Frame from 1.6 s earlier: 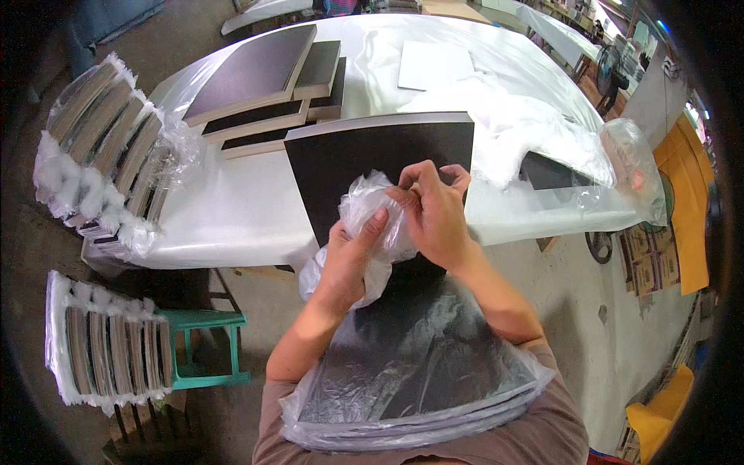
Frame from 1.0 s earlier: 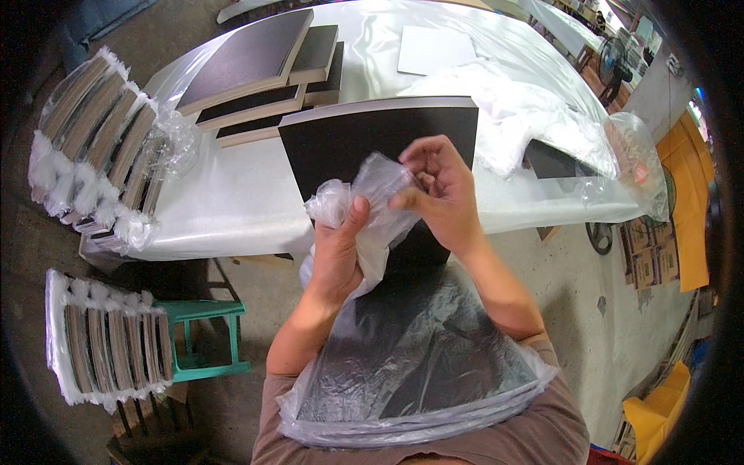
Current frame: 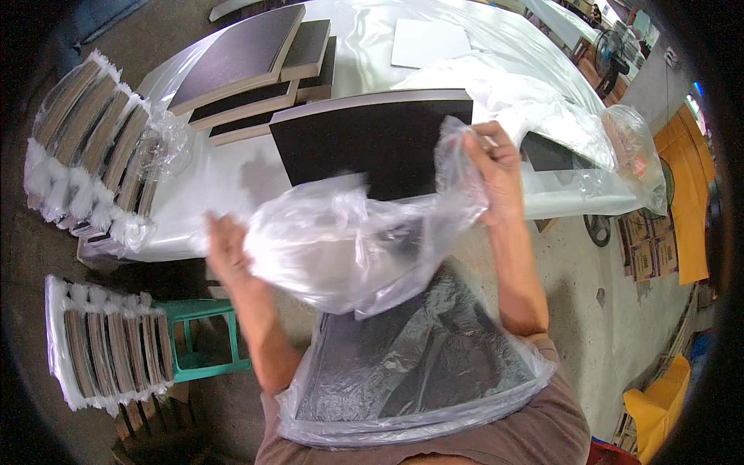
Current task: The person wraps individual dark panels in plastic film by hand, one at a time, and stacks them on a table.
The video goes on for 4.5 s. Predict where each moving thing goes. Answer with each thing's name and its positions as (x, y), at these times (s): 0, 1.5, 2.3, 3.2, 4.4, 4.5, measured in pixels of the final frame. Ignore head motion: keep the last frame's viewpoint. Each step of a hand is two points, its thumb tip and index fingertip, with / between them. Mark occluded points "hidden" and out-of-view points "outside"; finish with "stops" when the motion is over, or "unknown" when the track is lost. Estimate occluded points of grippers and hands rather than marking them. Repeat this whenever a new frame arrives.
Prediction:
bunch of clear plastic bags: (291, 238) (255, 264) (298, 295) (253, 272) (309, 274) (305, 274)
black and white panel: (377, 165) (377, 165) (377, 165) (362, 252) (398, 354) (398, 355)
clear plastic bag: (401, 238) (336, 273) (352, 241) (370, 241) (398, 358) (398, 358)
left hand: (210, 217)/(222, 216) (253, 229)/(236, 210) (249, 240)/(256, 212) (258, 274)/(261, 248) (323, 274)/(324, 273) (318, 272)/(323, 273)
right hand: (462, 141)/(465, 136) (508, 337)/(436, 327) (470, 260)/(438, 192) (510, 209)/(513, 188) (448, 272)/(451, 269) (448, 260)/(452, 255)

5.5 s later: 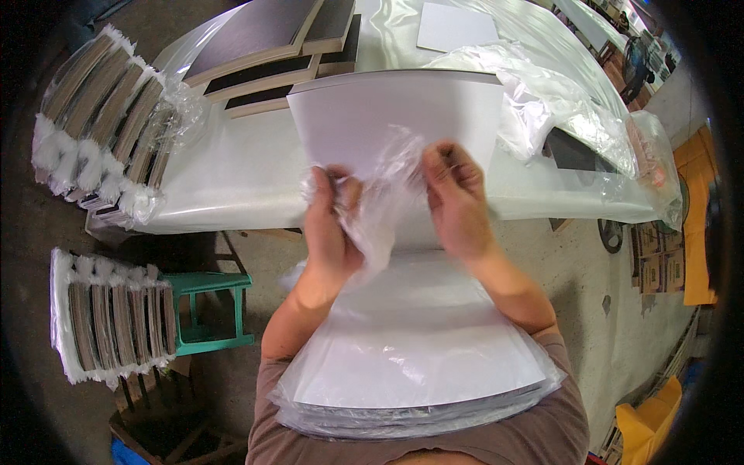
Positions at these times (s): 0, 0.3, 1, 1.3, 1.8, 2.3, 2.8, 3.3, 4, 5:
bunch of clear plastic bags: (366, 215) (368, 221) (371, 219) (366, 219) (353, 204) (337, 233) (315, 254) (315, 212) (307, 296) (188, 236)
black and white panel: (398, 151) (398, 151) (398, 151) (398, 151) (398, 151) (398, 151) (398, 151) (401, 159) (410, 250) (416, 337)
clear plastic bag: (395, 174) (399, 192) (406, 197) (397, 220) (406, 232) (494, 214) (429, 206) (405, 126) (409, 248) (416, 340)
left hand: (309, 167)/(339, 160) (396, 181)/(390, 166) (406, 188)/(401, 186) (398, 195)/(380, 199) (380, 182)/(383, 175) (293, 215)/(312, 205) (274, 214)/(289, 195) (293, 148)/(284, 99) (328, 253)/(335, 242) (178, 193)/(194, 161)
right hand: (422, 161)/(417, 160) (420, 176)/(416, 166) (411, 176)/(421, 164) (418, 176)/(426, 180) (424, 222)/(413, 193) (465, 317)/(429, 315) (480, 294)/(441, 250) (493, 128)/(503, 83) (526, 224)/(510, 206) (468, 213)/(459, 194)

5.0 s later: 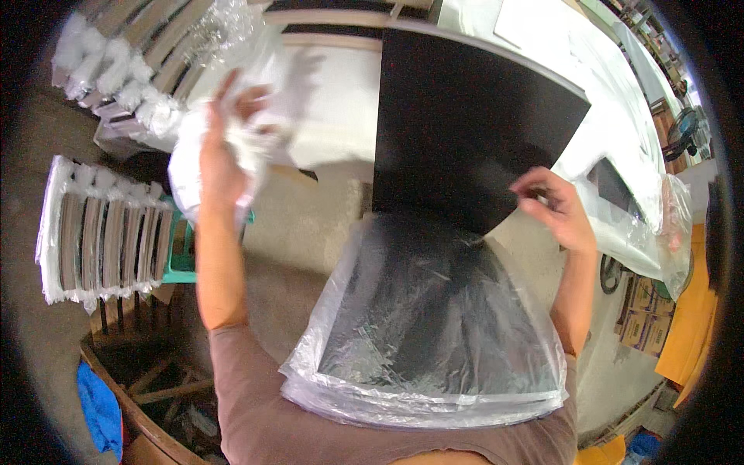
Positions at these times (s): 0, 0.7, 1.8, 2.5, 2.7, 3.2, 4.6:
bunch of clear plastic bags: (209, 157) (415, 167) (410, 176) (278, 195) (278, 216) (374, 175) (362, 203)
clear plastic bag: hidden (533, 139) (512, 160) (465, 198) (460, 203) (500, 196) (529, 199)
left hand: (211, 104)/(237, 74) (448, 147)/(445, 140) (445, 133)/(467, 138) (235, 172)/(221, 171) (236, 152)/(223, 153) (457, 154)/(449, 139) (352, 146)/(377, 138)
right hand: (521, 207)/(517, 185) (476, 125)/(478, 110) (480, 136)/(480, 93) (559, 152)/(563, 145) (520, 160)/(524, 150) (479, 150)/(481, 145) (520, 290)/(502, 209)

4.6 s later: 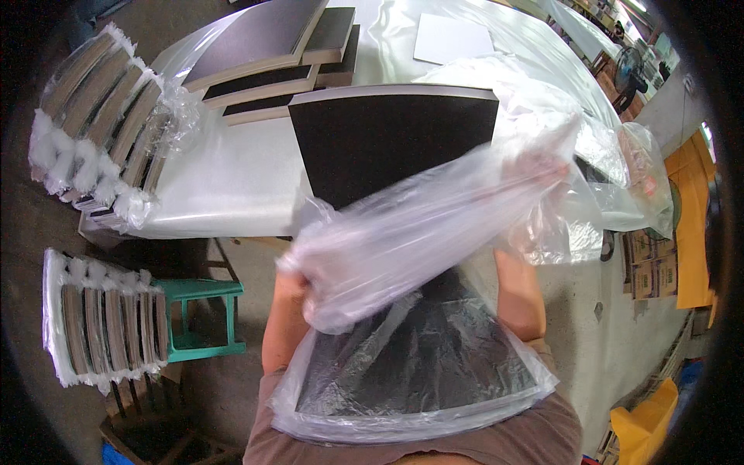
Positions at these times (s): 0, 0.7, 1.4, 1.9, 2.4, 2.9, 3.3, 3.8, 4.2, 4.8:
bunch of clear plastic bags: (314, 262) (300, 234) (293, 277) (313, 283) (319, 275) (318, 263) (287, 278) (365, 203) (367, 202) (361, 164)
black and white panel: (395, 165) (394, 179) (404, 255) (420, 342) (421, 343) (405, 337) (412, 344) stops
clear plastic bag: (424, 227) (401, 151) (402, 254) (418, 357) (419, 354) (408, 340) (412, 347) stops
clear plastic bag: hidden hidden hidden hidden hidden hidden hidden hidden (392, 185) (419, 238)
left hand: (291, 217)/(316, 201) (286, 159)/(285, 110) (324, 265)/(330, 261) (335, 290)/(333, 272) (335, 283)/(332, 265) (325, 263)/(325, 262) (268, 234)/(275, 234) (382, 214)/(352, 157) (358, 185)/(374, 177) (405, 212)/(387, 166)
right hand: (472, 300)/(433, 234) (498, 150)/(496, 90) (511, 251)/(495, 238) (506, 312)/(483, 282) (490, 307)/(466, 271) (455, 262)/(450, 247) (492, 237)/(486, 226) (377, 221)/(385, 168) (400, 176)/(402, 163) (431, 164)/(433, 173)

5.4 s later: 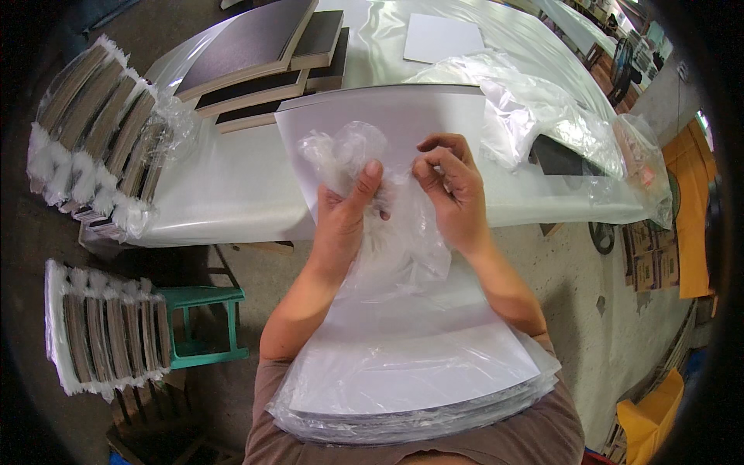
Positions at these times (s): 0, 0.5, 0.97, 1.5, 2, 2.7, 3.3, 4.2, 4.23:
bunch of clear plastic bags: (343, 163) (350, 167) (345, 175) (306, 178) (323, 188) (324, 173) (292, 210) (294, 260) (294, 258)
clear plastic bag: (401, 238) (394, 230) (398, 226) (372, 230) (363, 239) (355, 235) (366, 245) (399, 220) (386, 226)
left hand: (381, 163)/(377, 158) (395, 170)/(389, 156) (378, 175)/(382, 167) (316, 173)/(326, 163) (369, 217)/(320, 154) (364, 172)/(361, 159) (282, 192)/(294, 172) (280, 266)/(311, 220) (267, 259)/(295, 210)
right hand: (416, 169)/(417, 166) (422, 165)/(430, 156) (412, 168)/(419, 163) (423, 240)/(408, 210) (374, 215)/(366, 153) (393, 168)/(399, 172) (457, 309)/(395, 279) (494, 266)/(475, 214) (494, 263)/(475, 210)

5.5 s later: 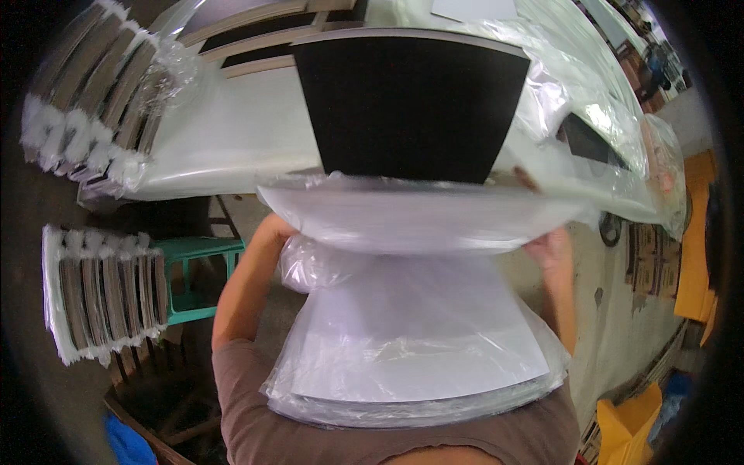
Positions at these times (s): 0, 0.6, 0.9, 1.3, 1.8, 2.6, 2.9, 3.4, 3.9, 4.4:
bunch of clear plastic bags: (312, 262) (314, 242) (315, 246) (309, 244) (306, 153) (235, 210) (232, 215) (374, 173) (379, 172) (376, 196)
black and white panel: (416, 219) (422, 316) (416, 327) (417, 318) stops
clear plastic bag: (416, 216) (423, 315) (416, 324) stops
clear plastic bag: hidden hidden hidden hidden hidden (408, 147) (404, 177) (444, 164) (442, 176) (447, 170)
left hand: (341, 211)/(346, 194) (333, 221)/(328, 216) (336, 224)/(334, 222) (298, 201)/(306, 203) (241, 107)/(287, 91) (144, 188)/(147, 191) (419, 193)/(394, 95) (417, 141)/(409, 144) (421, 134)/(408, 112) (429, 173)/(426, 144)
right hand: (544, 205)/(524, 178) (488, 214)/(478, 198) (487, 232)/(477, 213) (479, 226)/(482, 217) (377, 197)/(383, 97) (556, 108)/(552, 98) (450, 159)/(444, 135) (446, 126)/(454, 85) (441, 134)/(439, 130) (480, 106)/(464, 123)

